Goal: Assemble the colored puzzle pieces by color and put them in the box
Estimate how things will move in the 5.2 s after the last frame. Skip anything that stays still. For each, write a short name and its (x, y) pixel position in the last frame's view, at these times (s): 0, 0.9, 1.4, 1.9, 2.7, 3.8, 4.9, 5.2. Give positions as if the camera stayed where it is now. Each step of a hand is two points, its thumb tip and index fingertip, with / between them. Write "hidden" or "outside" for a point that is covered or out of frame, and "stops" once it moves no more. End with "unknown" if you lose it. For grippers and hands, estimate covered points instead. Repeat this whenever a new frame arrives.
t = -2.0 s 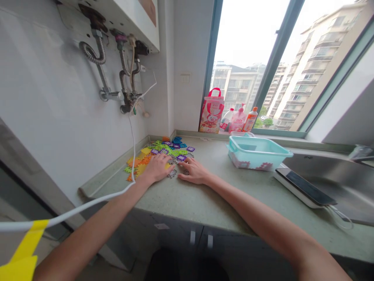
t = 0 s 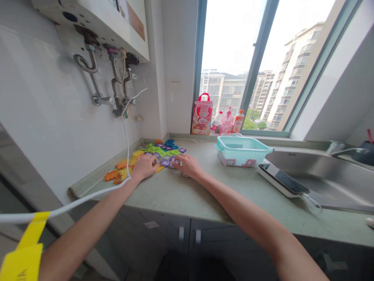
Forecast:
stack of gray puzzle pieces: (185, 173) (198, 163) (198, 161) (202, 159) (193, 166) (201, 166) (194, 167) (203, 156)
gray puzzle piece: hidden (181, 167) (182, 168) (192, 168) hidden hidden hidden hidden
gray puzzle piece: hidden hidden hidden hidden hidden (184, 163) (186, 158) (197, 168)
left hand: (157, 164)/(156, 164) (174, 167)/(180, 167) (177, 170)/(183, 166) (189, 170)/(193, 169) (169, 158)/(168, 158) (183, 163)/(183, 162) (186, 162)/(185, 160) (191, 171)/(195, 169)
right hand: (173, 165)/(175, 162) (198, 167)/(199, 163) (195, 165)/(199, 161) (200, 162)/(202, 159) (193, 171)/(193, 165) (202, 172)/(200, 165) (196, 173)/(194, 164) (204, 162)/(204, 155)

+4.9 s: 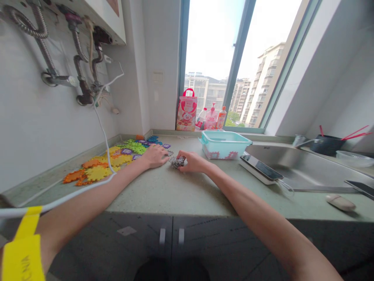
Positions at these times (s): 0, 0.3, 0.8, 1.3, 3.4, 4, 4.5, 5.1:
stack of gray puzzle pieces: (178, 162) (188, 151) (181, 160) stops
gray puzzle piece: (170, 155) (181, 164) hidden hidden hidden hidden hidden hidden
left hand: (170, 158)/(169, 157) (174, 167)/(179, 165) (149, 142)/(154, 135) (144, 145)/(137, 144) (126, 145)/(122, 145) (114, 139)/(113, 140) (121, 146)/(119, 144) (117, 142)/(116, 138)
right hand: (180, 169)/(178, 160) (188, 157)/(189, 149) (180, 168)/(180, 158) (181, 168)/(181, 158) (183, 165)/(184, 157) stops

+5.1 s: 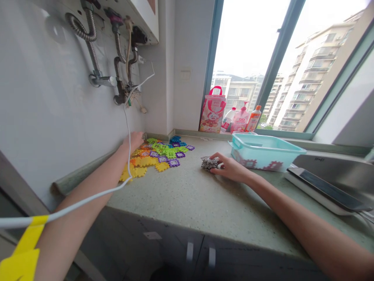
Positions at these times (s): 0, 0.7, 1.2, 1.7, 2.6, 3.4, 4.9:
stack of gray puzzle pieces: (210, 164) (210, 163) (210, 164) (214, 161) (214, 157) (205, 169) (204, 171)
small bunch of gray puzzle pieces: hidden (151, 143) (149, 141) (162, 150) (201, 175) hidden hidden
left hand: (143, 139)/(142, 135) (157, 147)/(154, 144) (148, 144)/(150, 141) unknown
right hand: (211, 170)/(211, 160) (212, 170)/(211, 160) (210, 171)/(211, 160) (213, 167)/(216, 157) (212, 166)/(214, 155) (209, 180)/(207, 163) (207, 183)/(205, 165)

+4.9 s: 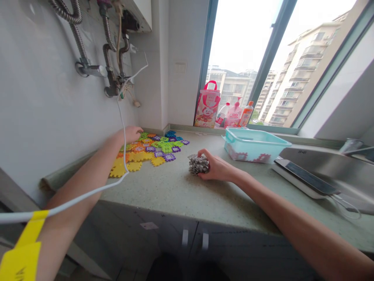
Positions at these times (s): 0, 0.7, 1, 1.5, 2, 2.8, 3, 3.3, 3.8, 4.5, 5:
stack of gray puzzle pieces: (198, 165) (260, 121) (265, 123) (263, 127) hidden hidden hidden hidden hidden hidden hidden
stack of purple puzzle pieces: (167, 155) (167, 155) (167, 155) (167, 155) (167, 155) (167, 155) (167, 155) (167, 155) (181, 159) stops
left hand: (140, 135)/(142, 133) (141, 131)/(142, 128) (142, 134)/(143, 132) (146, 137)/(144, 133) (146, 137)/(144, 134) (158, 143)/(157, 144) (148, 143)/(147, 142) (151, 149)/(151, 149) (172, 150)/(176, 150) (129, 164)/(130, 153) (155, 142)/(155, 135)
right hand: (200, 176)/(199, 159) (249, 130)/(266, 117) (255, 130)/(273, 120) (254, 133)/(269, 123) (246, 132)/(248, 134) (218, 150)/(214, 151) (218, 151)/(214, 152) (216, 154)/(211, 154) (207, 160)/(203, 156) (193, 169)/(190, 156) (195, 169)/(191, 157)

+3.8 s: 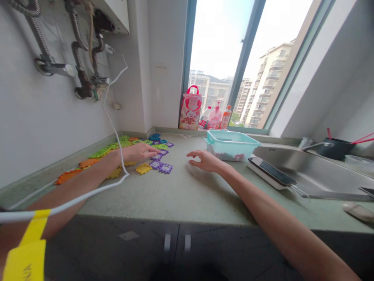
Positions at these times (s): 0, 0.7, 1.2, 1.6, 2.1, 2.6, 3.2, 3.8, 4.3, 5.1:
stack of purple puzzle pieces: (160, 163) (160, 163) (160, 163) (160, 163) (160, 163) (163, 163) (161, 163) (163, 162) (164, 169) (186, 169)
left hand: (154, 154)/(158, 153) (106, 171)/(108, 160) (137, 146)/(137, 139) (132, 145)/(137, 140) (146, 154)/(154, 155) (155, 151)/(157, 148) (150, 151)/(160, 146) (147, 152)/(156, 148) (157, 153)/(161, 148) (176, 166)/(178, 161)
right hand: (189, 162)/(185, 158) (175, 172)/(173, 159) (177, 172)/(173, 160) (176, 171)/(174, 160) (176, 171)/(174, 160) (176, 171)/(173, 160) (169, 177)/(164, 159) (162, 153)/(165, 145) (163, 162)/(161, 158) (197, 157)/(191, 154)

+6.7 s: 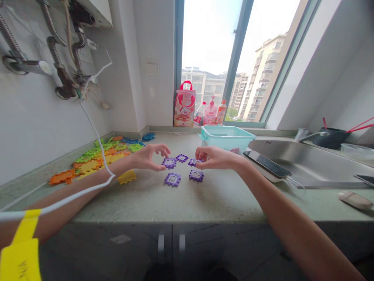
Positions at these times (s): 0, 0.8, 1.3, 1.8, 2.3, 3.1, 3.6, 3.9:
stack of purple puzzle pieces: (183, 167) (179, 164) (180, 168) (180, 170) (178, 169) (180, 166) (216, 130) hidden
purple puzzle piece: (182, 158) (181, 158) (181, 158) (187, 151) hidden hidden hidden hidden
left hand: (165, 169)/(169, 155) (176, 178)/(180, 155) (174, 177)/(181, 154) (167, 178)/(174, 152) (167, 178)/(173, 154) stops
right hand: (196, 167)/(198, 163) (183, 169)/(183, 161) (187, 158)/(181, 157) (190, 156)/(189, 152) (182, 171)/(182, 167) (182, 176)/(179, 161) (213, 136)/(218, 128) (234, 130)/(240, 129)

